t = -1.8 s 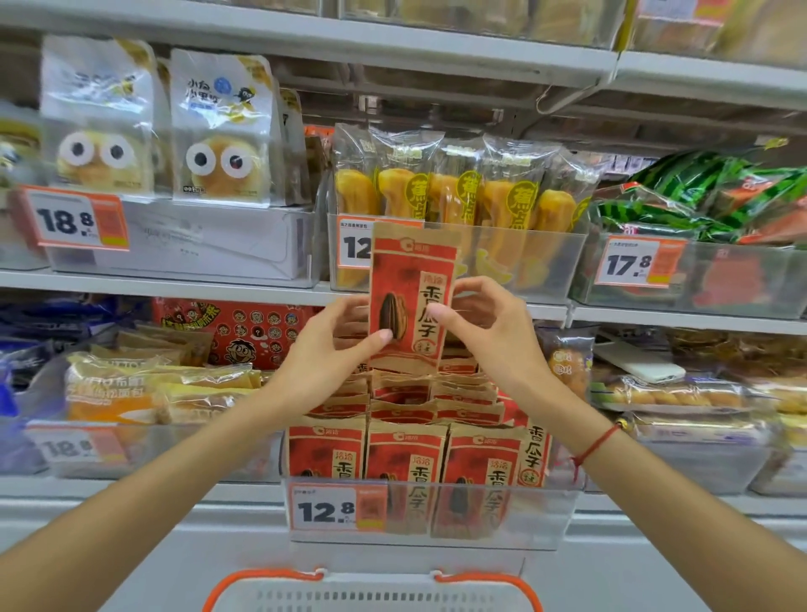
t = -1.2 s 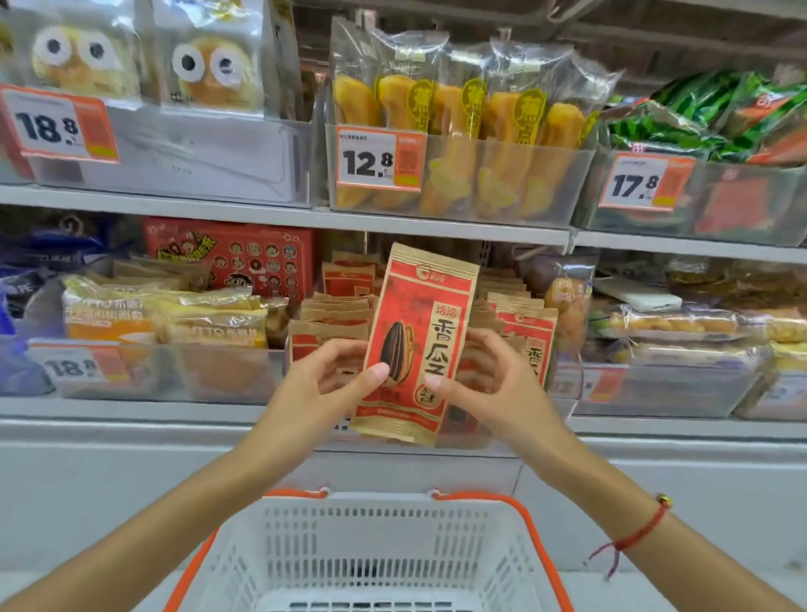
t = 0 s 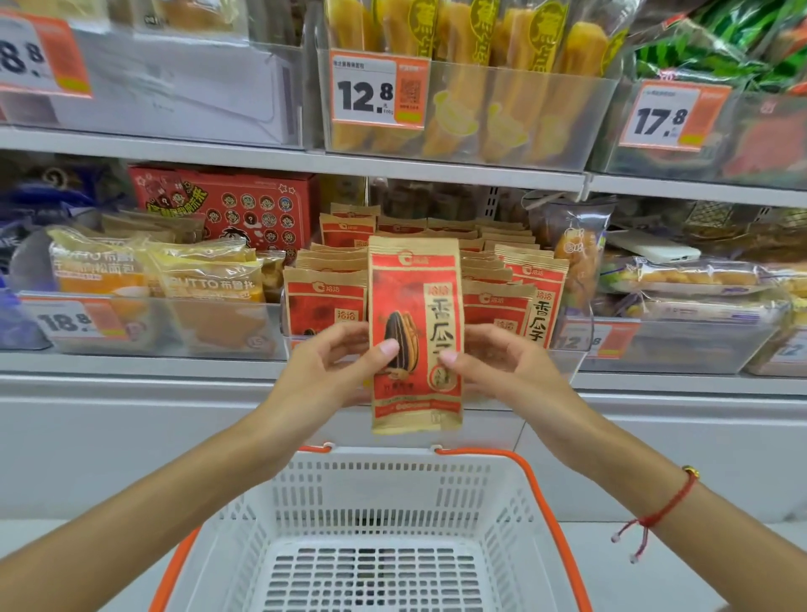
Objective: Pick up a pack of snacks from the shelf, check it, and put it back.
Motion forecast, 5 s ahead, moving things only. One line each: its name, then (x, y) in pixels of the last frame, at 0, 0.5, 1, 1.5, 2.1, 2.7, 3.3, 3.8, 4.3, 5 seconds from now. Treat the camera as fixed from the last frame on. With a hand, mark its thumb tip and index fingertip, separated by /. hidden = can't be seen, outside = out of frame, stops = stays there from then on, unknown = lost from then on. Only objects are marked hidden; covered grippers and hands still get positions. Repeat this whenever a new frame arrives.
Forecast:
red and tan sunflower seed packet: (416, 336) (401, 325) (431, 346) (431, 358) (440, 320) (450, 372) (402, 302) (403, 298) (415, 313) (445, 303)
left hand: (395, 344)/(397, 330) (389, 343)/(388, 317) (418, 368)/(391, 317) (450, 403)/(426, 341) (431, 370)/(429, 330) (420, 376)/(427, 355) (379, 317)/(384, 302) (417, 349)/(397, 311) (375, 313)/(388, 300) (412, 302)/(415, 278)
right hand: (445, 351)/(439, 330) (433, 375)/(434, 336) (453, 333)/(456, 318) (428, 351)/(417, 319) (434, 336)/(466, 294) (484, 306)/(495, 304) (445, 341)/(452, 291) (391, 381)/(440, 300) (464, 326)/(412, 331) (470, 290)/(461, 264)

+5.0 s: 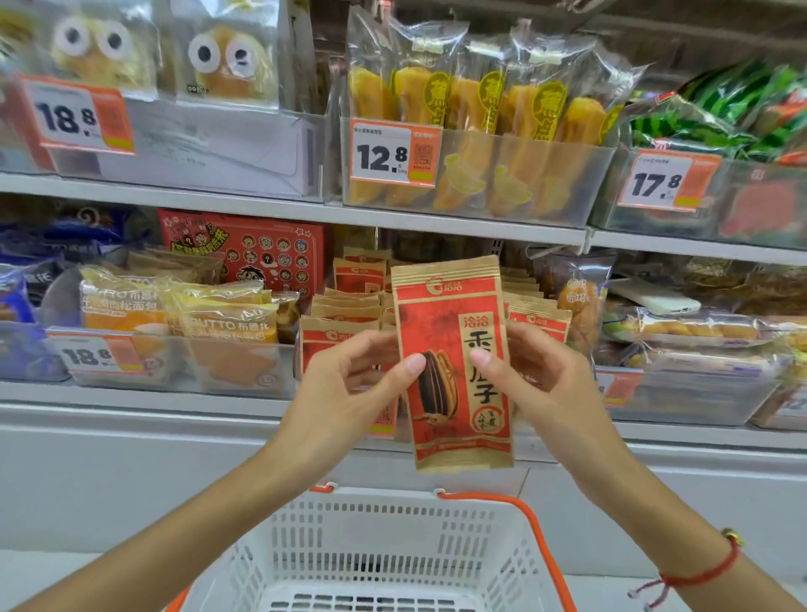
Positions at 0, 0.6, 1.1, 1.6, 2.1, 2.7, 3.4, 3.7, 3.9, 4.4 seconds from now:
red and tan sunflower seed packet: (453, 363) (486, 210) (449, 258) (407, 314) hidden hidden hidden hidden hidden hidden
red and tan sunflower seed packet: hidden hidden hidden (398, 291) (411, 303) (418, 283) (419, 204) (418, 324) (421, 373) (454, 423)
left hand: (422, 363)/(424, 337) (408, 288)/(412, 276) (401, 285)/(396, 285) (397, 286)/(394, 286) (401, 283)/(400, 286) (415, 293)/(405, 283) (414, 233)/(408, 198) (404, 327)/(400, 285) (405, 374)/(403, 332) (428, 411)/(429, 389)
right hand: (477, 354)/(468, 327) (498, 214)/(502, 209) (456, 274)/(459, 259) (399, 299)/(397, 298) (417, 300)/(421, 293) (431, 269)/(437, 263) (452, 241)/(457, 227) (443, 343)/(441, 333) (433, 395)/(441, 357) (473, 368)/(469, 369)

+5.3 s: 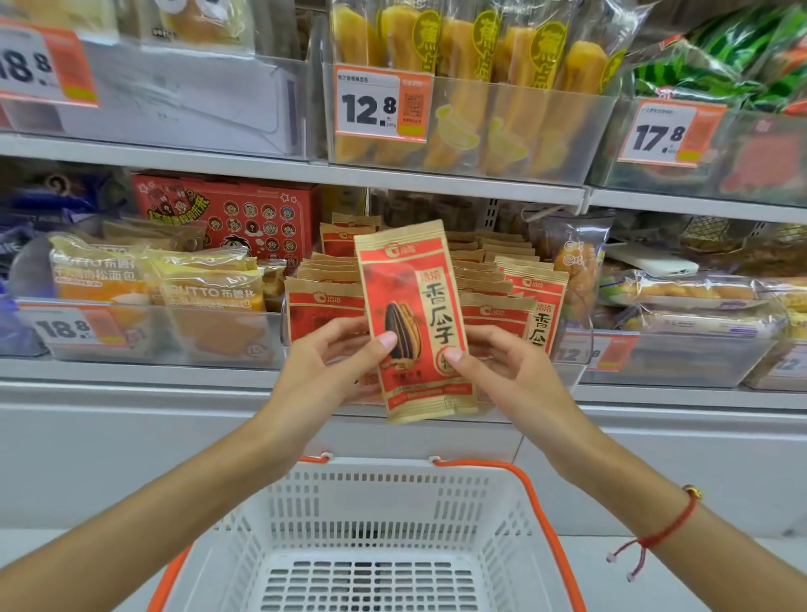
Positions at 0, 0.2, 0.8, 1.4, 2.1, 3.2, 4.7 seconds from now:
red and tan sunflower seed packet: (415, 322) (411, 320) (407, 332) (421, 327) (442, 372) (449, 388) (422, 332)
left hand: (394, 339)/(392, 323) (388, 334)/(386, 320) (434, 336)/(394, 316) (434, 340)/(409, 310) (407, 361)/(431, 346) (421, 381)/(436, 357) (400, 327)/(417, 321)
right hand: (445, 348)/(442, 329) (442, 354)/(438, 330) (416, 379)/(417, 319) (395, 412)/(444, 318) (472, 328)/(479, 311) (490, 317)/(490, 315) (412, 390)/(448, 293)

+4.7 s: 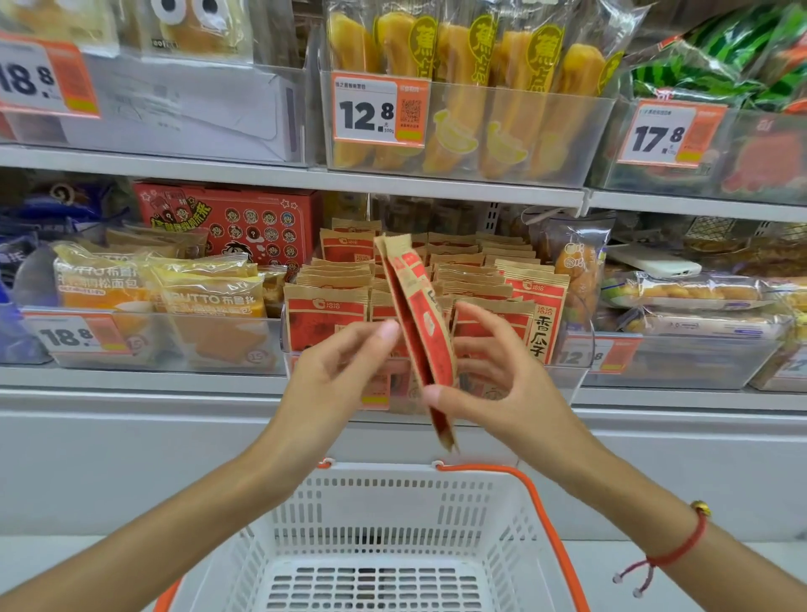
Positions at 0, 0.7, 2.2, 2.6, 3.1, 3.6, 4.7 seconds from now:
red and tan sunflower seed packet: (420, 338) (419, 333) (363, 202) (345, 182) (398, 270) (409, 316) hidden
left hand: (397, 334)/(415, 327) (394, 333)/(401, 303) (336, 200)/(332, 175) (319, 191)/(309, 163) (389, 263)/(381, 252) (391, 260)/(385, 262) (398, 276)/(395, 257)
right hand: (410, 397)/(446, 298) (455, 341)/(435, 314) (424, 230)/(420, 226) (416, 259)/(406, 277) (412, 241)/(394, 217) (418, 312)/(387, 262) (409, 275)/(397, 258)

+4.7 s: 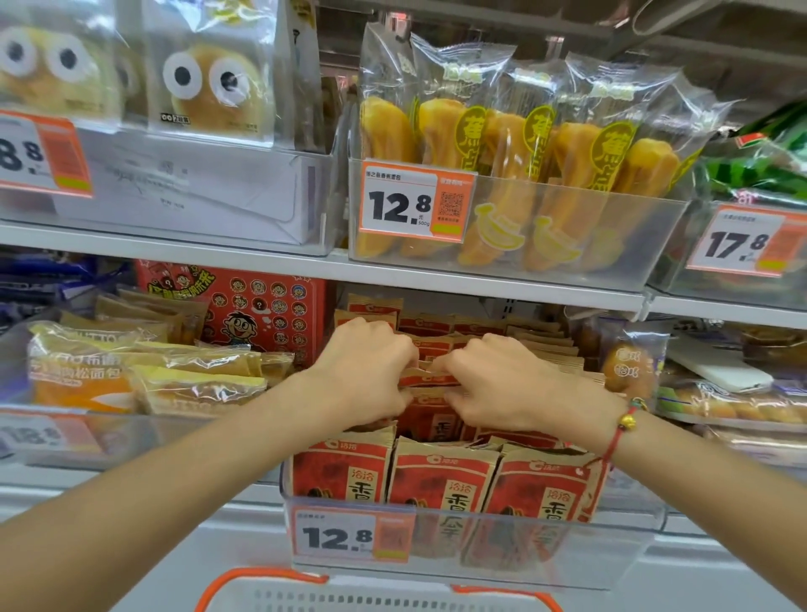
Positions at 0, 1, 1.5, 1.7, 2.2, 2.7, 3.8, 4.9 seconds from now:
red and tan sunflower seed packet: (427, 409) (425, 391) (428, 389) (429, 390) (438, 380) (460, 344) (502, 561) (450, 519)
left hand: (425, 387)/(421, 358) (411, 359)/(413, 360) (416, 361)/(412, 348) (419, 380)/(412, 345) (425, 357)/(416, 355) (446, 342)/(447, 313) (464, 551)/(478, 518) (417, 505)/(433, 484)
right hand: (438, 385)/(422, 358) (427, 380)/(429, 364) (441, 367)/(445, 367) (437, 383)/(449, 383) (447, 380)/(450, 362) (497, 336)/(495, 302) (525, 525)/(542, 508) (486, 564)/(501, 504)

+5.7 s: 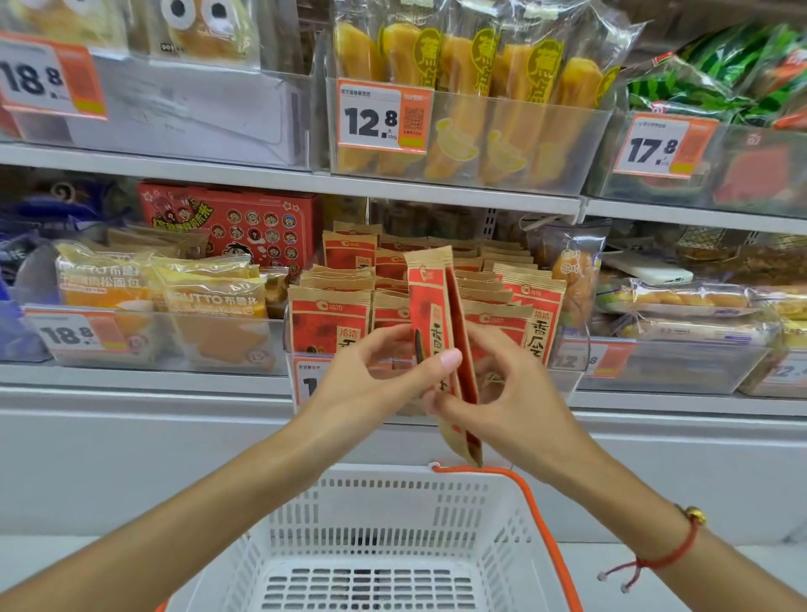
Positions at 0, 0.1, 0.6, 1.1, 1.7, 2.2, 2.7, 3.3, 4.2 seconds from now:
red and tan sunflower seed packet: (443, 353) (438, 353) (443, 337) (440, 353) (450, 384) (450, 381) (412, 322) (428, 327) (431, 314)
left hand: (462, 352)/(441, 326) (457, 346)/(438, 329) (431, 344)/(428, 326) (408, 346)/(420, 325) (422, 367)/(431, 356) (421, 365)/(432, 353) (385, 320)/(385, 310) (402, 315)/(412, 311) (410, 322)/(405, 290)
right hand: (421, 388)/(428, 309) (416, 398)/(423, 308) (420, 411)/(458, 286) (455, 350)/(472, 323) (476, 329)/(488, 324) (479, 325)/(490, 310) (458, 361)/(457, 316) (426, 377)/(455, 315) (472, 312)/(457, 287)

